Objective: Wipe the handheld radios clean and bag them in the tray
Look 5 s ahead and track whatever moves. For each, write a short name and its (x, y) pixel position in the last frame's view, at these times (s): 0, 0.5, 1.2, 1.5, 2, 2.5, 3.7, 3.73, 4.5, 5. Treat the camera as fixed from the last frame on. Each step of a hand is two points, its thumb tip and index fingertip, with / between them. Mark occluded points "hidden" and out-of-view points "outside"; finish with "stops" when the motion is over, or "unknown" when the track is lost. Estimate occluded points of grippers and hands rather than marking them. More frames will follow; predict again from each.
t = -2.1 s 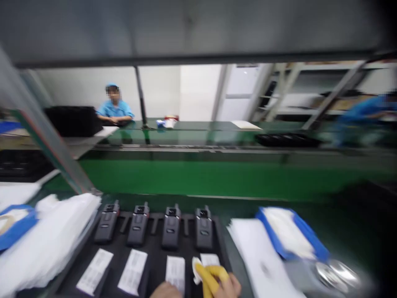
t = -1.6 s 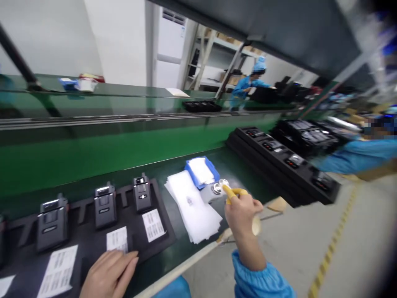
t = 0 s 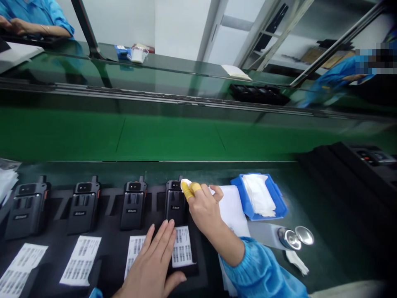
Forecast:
small white wiping cloth: (185, 183) (193, 189) (193, 189) (176, 209) (186, 207) (178, 207) (183, 203) (187, 204) (292, 241) (156, 200)
left hand: (185, 271)/(181, 231) (184, 270)/(180, 232) (184, 269)/(179, 233) (185, 271)/(179, 233) (185, 270)/(179, 233) (185, 271)/(179, 233) (184, 272)/(179, 234) (184, 272)/(180, 234) (126, 274)/(126, 240) (135, 269)/(135, 237)
right hand: (194, 193)/(189, 199) (202, 200)/(198, 207) (202, 201)/(197, 209) (183, 222)/(175, 212) (192, 221)/(187, 223) (181, 219)/(176, 212) (193, 216)/(186, 219) (196, 217)/(190, 222) (303, 258)/(292, 264) (169, 211)/(160, 211)

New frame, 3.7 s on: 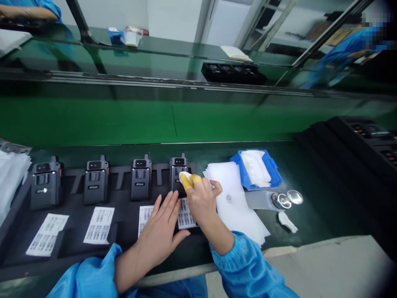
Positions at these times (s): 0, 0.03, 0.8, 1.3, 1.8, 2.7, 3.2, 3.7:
small white wiping cloth: (184, 175) (188, 176) (281, 201) (160, 172) (139, 165) (151, 162) (143, 165) (156, 159)
left hand: (188, 230)/(182, 201) (188, 230)/(182, 201) (138, 232)/(135, 205) (146, 230)/(144, 205) (146, 229)/(144, 205) (145, 226)/(144, 204) stops
right hand: (194, 185)/(188, 189) (197, 186)/(191, 191) (290, 213)/(281, 220) (172, 180)/(164, 181) (144, 173)/(139, 173) (159, 170)/(157, 178) (148, 172)/(146, 178) (160, 166)/(159, 173)

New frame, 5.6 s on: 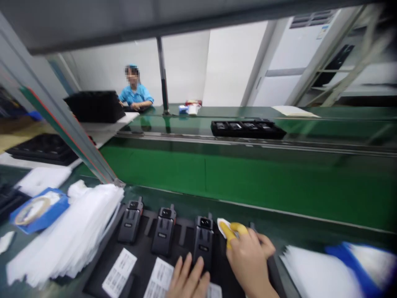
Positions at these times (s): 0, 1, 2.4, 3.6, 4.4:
small white wiping cloth: (223, 225) (227, 229) (209, 242) (222, 221) (216, 217)
right hand: (234, 237)/(225, 237) (241, 241)/(235, 252) (216, 260)/(214, 269) (230, 230)/(227, 240) (227, 228)/(222, 235)

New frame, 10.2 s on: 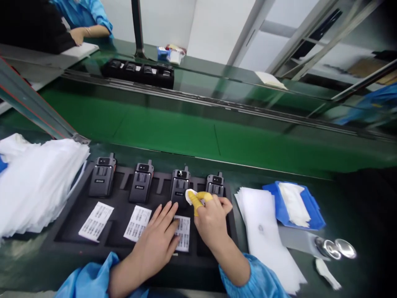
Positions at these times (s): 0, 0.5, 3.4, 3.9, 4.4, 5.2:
small white wiping cloth: (190, 195) (186, 194) hidden hidden hidden (154, 177)

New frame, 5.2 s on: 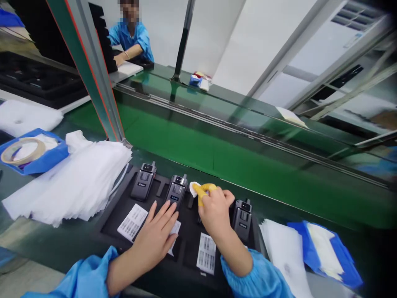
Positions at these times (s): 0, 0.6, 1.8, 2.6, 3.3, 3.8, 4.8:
small white wiping cloth: (194, 188) (185, 179) (190, 179) (195, 180) (192, 179) (187, 180) (183, 196)
right hand: (205, 197)/(197, 198) (187, 188)/(182, 187) (195, 186)/(189, 189) (201, 185)/(196, 190) (198, 185)/(193, 192) (192, 189)/(188, 193) (188, 207)/(181, 209)

